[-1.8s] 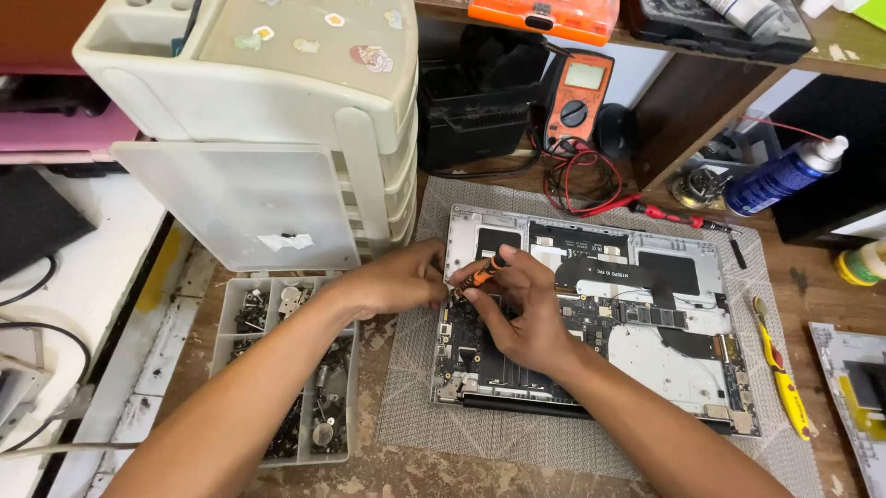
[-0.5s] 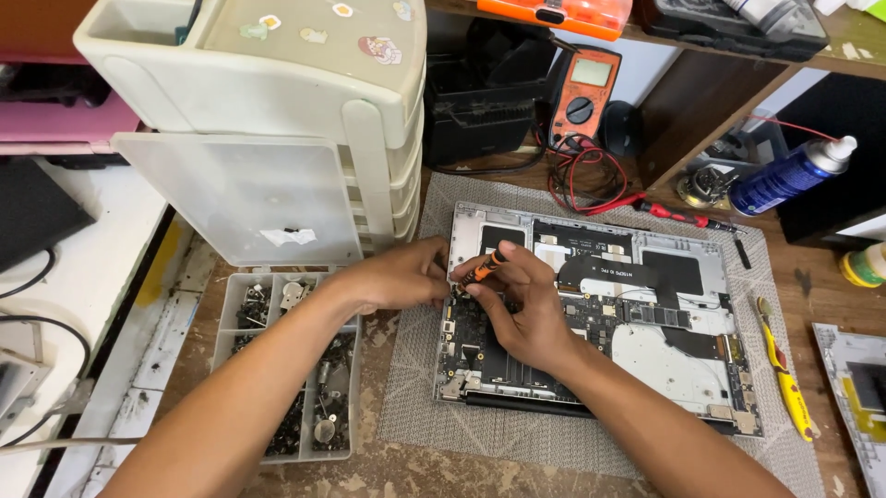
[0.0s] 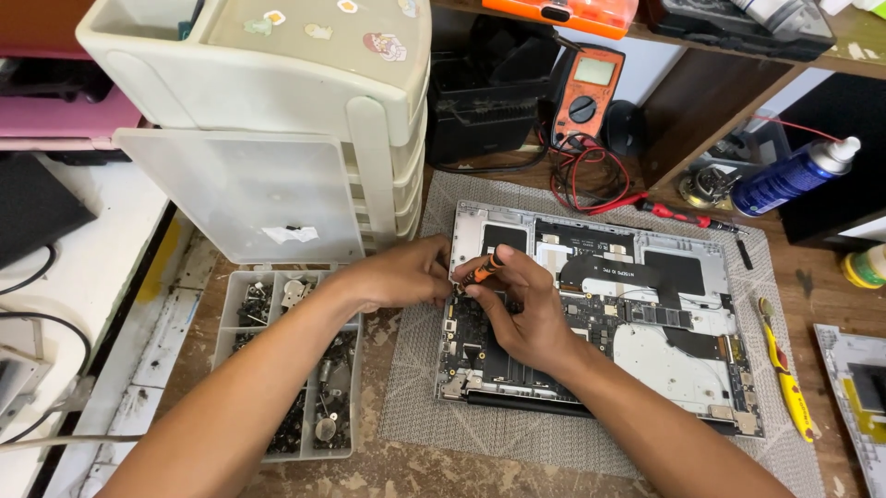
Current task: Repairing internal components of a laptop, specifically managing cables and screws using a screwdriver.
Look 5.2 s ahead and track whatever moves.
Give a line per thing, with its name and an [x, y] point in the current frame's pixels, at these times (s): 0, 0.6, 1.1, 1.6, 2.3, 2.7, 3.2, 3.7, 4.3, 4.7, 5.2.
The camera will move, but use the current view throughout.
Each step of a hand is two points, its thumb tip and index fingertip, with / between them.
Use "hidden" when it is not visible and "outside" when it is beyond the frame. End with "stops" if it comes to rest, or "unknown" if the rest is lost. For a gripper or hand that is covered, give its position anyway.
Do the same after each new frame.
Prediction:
orange and black screwdriver: [483, 271] [475, 273] [468, 278] [466, 280] [508, 250] [503, 255] [492, 263] [472, 276] [469, 281] [517, 275] [522, 307]
left hand: [448, 284]/[450, 263] [449, 290]/[455, 255] [444, 271]/[458, 273] [441, 273]/[456, 276] [448, 288]/[455, 271] [450, 292]/[456, 273] [449, 280]/[453, 267] [432, 285]/[452, 269] [438, 274]/[455, 268] [459, 293]/[457, 266] [464, 300]/[448, 274]
right hand: [478, 290]/[503, 242] [464, 288]/[482, 244] [465, 292]/[473, 252] [459, 295]/[468, 256] [490, 276]/[542, 216] [482, 281]/[530, 219] [478, 287]/[518, 228] [468, 291]/[482, 245] [460, 294]/[472, 254] [498, 299]/[550, 237] [502, 330]/[554, 271]

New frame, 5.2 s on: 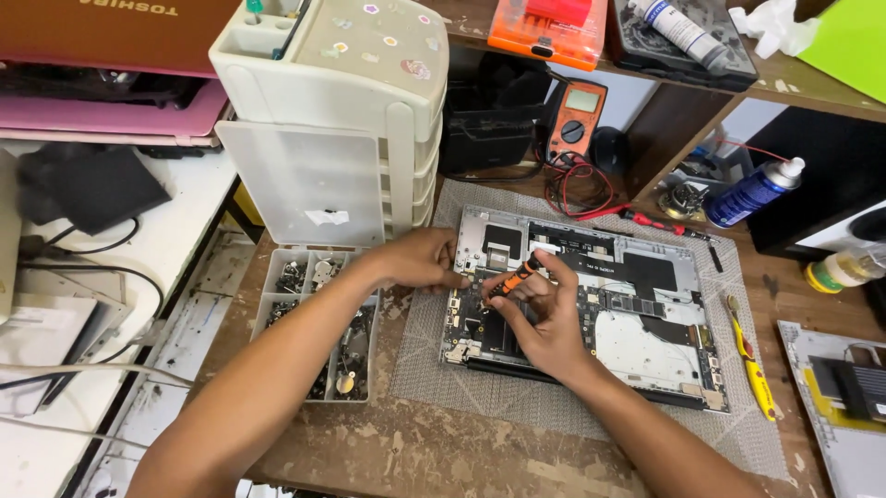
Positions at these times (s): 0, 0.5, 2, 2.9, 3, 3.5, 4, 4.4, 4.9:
orange and black screwdriver: [514, 281] [507, 296] [546, 291] [566, 303] [565, 305] [556, 309] [567, 298] stops
left hand: [466, 280]/[453, 261] [465, 294]/[445, 280] [486, 315]/[489, 307] [500, 342]/[517, 325] [499, 343]/[519, 329] [492, 340]/[511, 339] [493, 325]/[502, 318] [492, 327]/[503, 316] [489, 322]/[505, 295]
right hand: [498, 303]/[540, 249] [488, 318]/[531, 264] [527, 310]/[580, 250] [539, 321]/[602, 264] [537, 323]/[599, 266] [524, 330]/[576, 275] [552, 302]/[596, 271] [557, 301]/[601, 274] [548, 305]/[602, 273]

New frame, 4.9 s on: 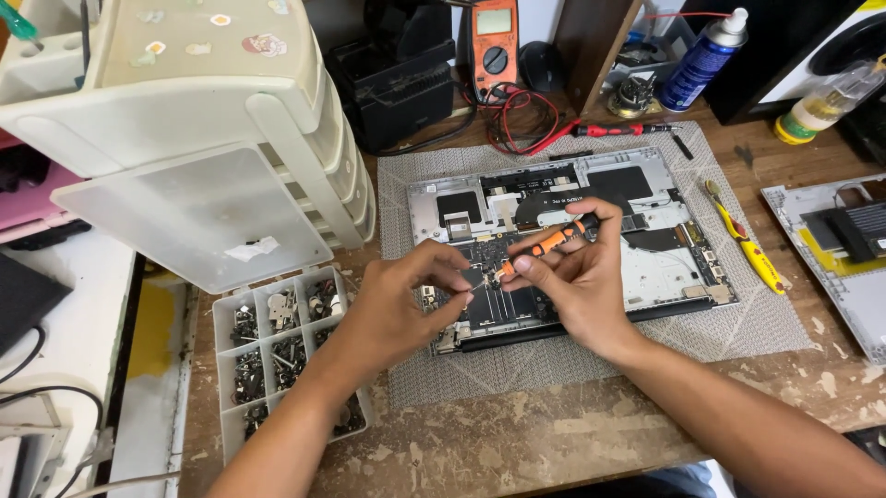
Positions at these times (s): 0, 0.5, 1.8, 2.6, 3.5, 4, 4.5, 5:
orange and black screwdriver: [544, 248] [544, 256] [481, 280] [449, 302] [449, 298] [445, 296] [450, 295] [451, 304]
left hand: [464, 306]/[471, 272] [458, 311]/[471, 268] [421, 332]/[408, 320] [408, 332]/[403, 323] [440, 335]/[448, 277] [463, 333]/[463, 269] [466, 339]/[459, 255] [408, 306]/[437, 236]
right hand: [524, 263]/[570, 209] [520, 279]/[570, 224] [472, 306]/[497, 244] [448, 322]/[449, 279] [450, 329]/[451, 287] [448, 331]/[443, 291] [436, 331]/[446, 295] [428, 338]/[453, 304]

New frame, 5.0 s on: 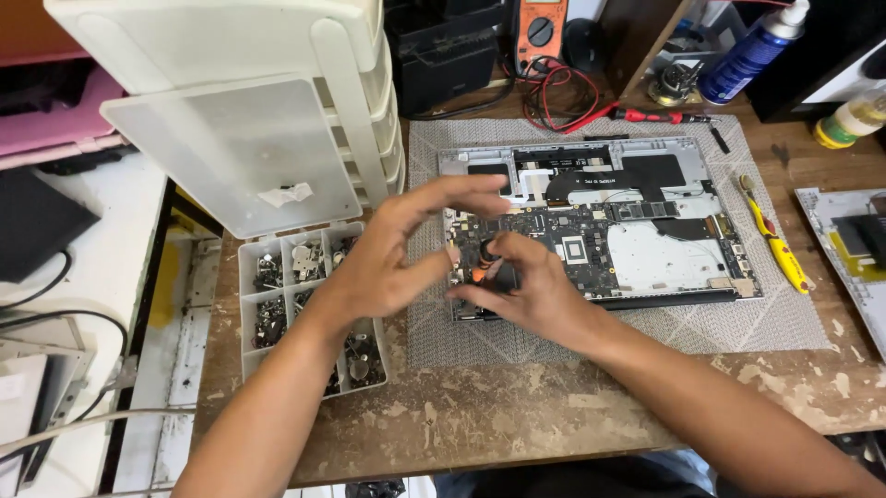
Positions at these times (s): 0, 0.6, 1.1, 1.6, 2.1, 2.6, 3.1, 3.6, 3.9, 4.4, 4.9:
orange and black screwdriver: [483, 266] [478, 264] [482, 262] [477, 269] [482, 268] [480, 269] [479, 269] [479, 271] [476, 275] [472, 272] [582, 183]
left hand: [453, 254]/[496, 182] [442, 214]/[479, 197] [441, 213]/[475, 197] [442, 212]/[472, 197] [443, 212]/[473, 197] [448, 215]/[478, 204] [449, 217]/[479, 205] [452, 217]/[480, 205] [454, 218]/[480, 205] [445, 217]/[464, 200] [445, 243]/[441, 226]
right hand: [456, 298]/[486, 265] [488, 286]/[496, 246] [492, 288]/[499, 247] [481, 294]/[487, 258] [478, 286]/[493, 250] [469, 289]/[494, 252] [475, 289]/[493, 254] [482, 287]/[492, 257] [475, 292]/[478, 257] [486, 294]/[483, 261] [594, 206]/[610, 130]

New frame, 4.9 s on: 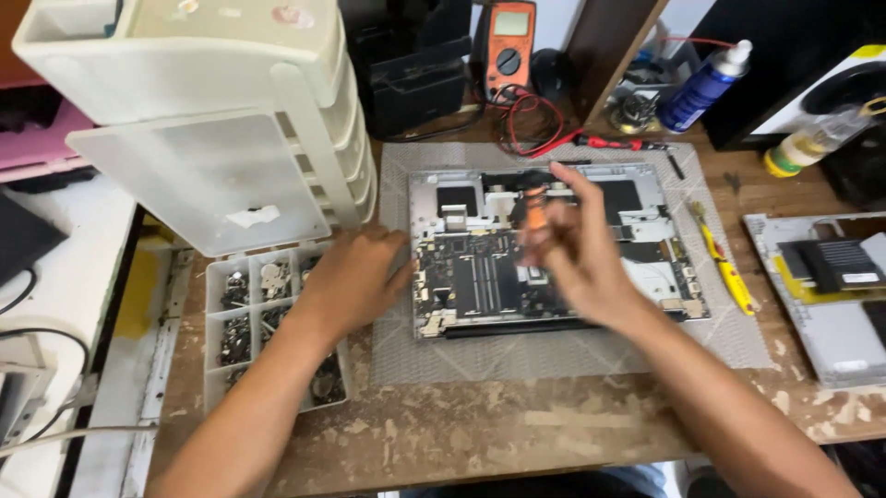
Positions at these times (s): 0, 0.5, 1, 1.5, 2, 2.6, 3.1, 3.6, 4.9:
orange and black screwdriver: [534, 214] [666, 190] [679, 173] [698, 165] [714, 156] [731, 152] [722, 152] [715, 160] [493, 322]
silver laptop with exposed motherboard: [550, 250] [544, 252] [558, 256] [560, 248] [558, 238] [566, 235] [567, 240] [561, 244] [567, 251]
left hand: [407, 268]/[405, 251] [438, 242]/[420, 238] [450, 255]/[432, 255] [427, 243]/[417, 225] [403, 252]/[403, 220] [412, 258]/[418, 240] [432, 301]/[417, 281] [431, 301]/[420, 281] [426, 299]/[438, 312]
right hand: [546, 236]/[558, 168] [664, 205]/[662, 209] [667, 194]/[658, 207] [683, 175]/[673, 194] [703, 148]/[692, 169] [712, 147]/[711, 175] [704, 149]/[702, 176] [694, 158]/[698, 182] [488, 334]/[498, 287]

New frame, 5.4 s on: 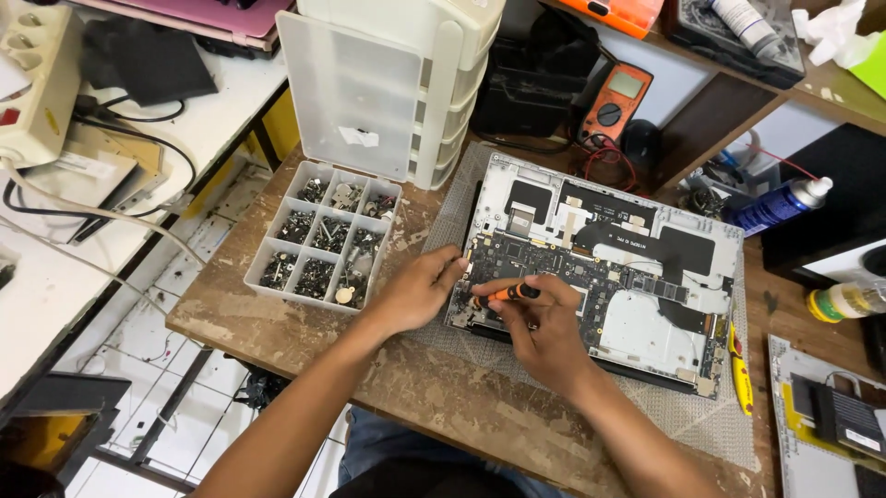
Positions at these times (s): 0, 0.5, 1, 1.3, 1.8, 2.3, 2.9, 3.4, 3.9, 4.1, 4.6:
orange and black screwdriver: [504, 295] [474, 312] [464, 318] [465, 312] [477, 312] [467, 302] hidden hidden hidden [467, 311] [553, 251]
left hand: [460, 263]/[465, 277] [462, 265]/[463, 276] [462, 261]/[463, 274] [465, 263]/[463, 280] [463, 271]/[463, 285] [473, 280]/[464, 286] [463, 265]/[463, 280] stops
right hand: [497, 297]/[521, 274] [482, 322]/[474, 307] [470, 334]/[454, 328] [487, 330]/[458, 330] [486, 324]/[463, 325] [472, 331]/[472, 317] [481, 319]/[457, 311] [473, 324]/[462, 312] [484, 322]/[460, 321] [480, 326]/[454, 325] [527, 270]/[597, 216]

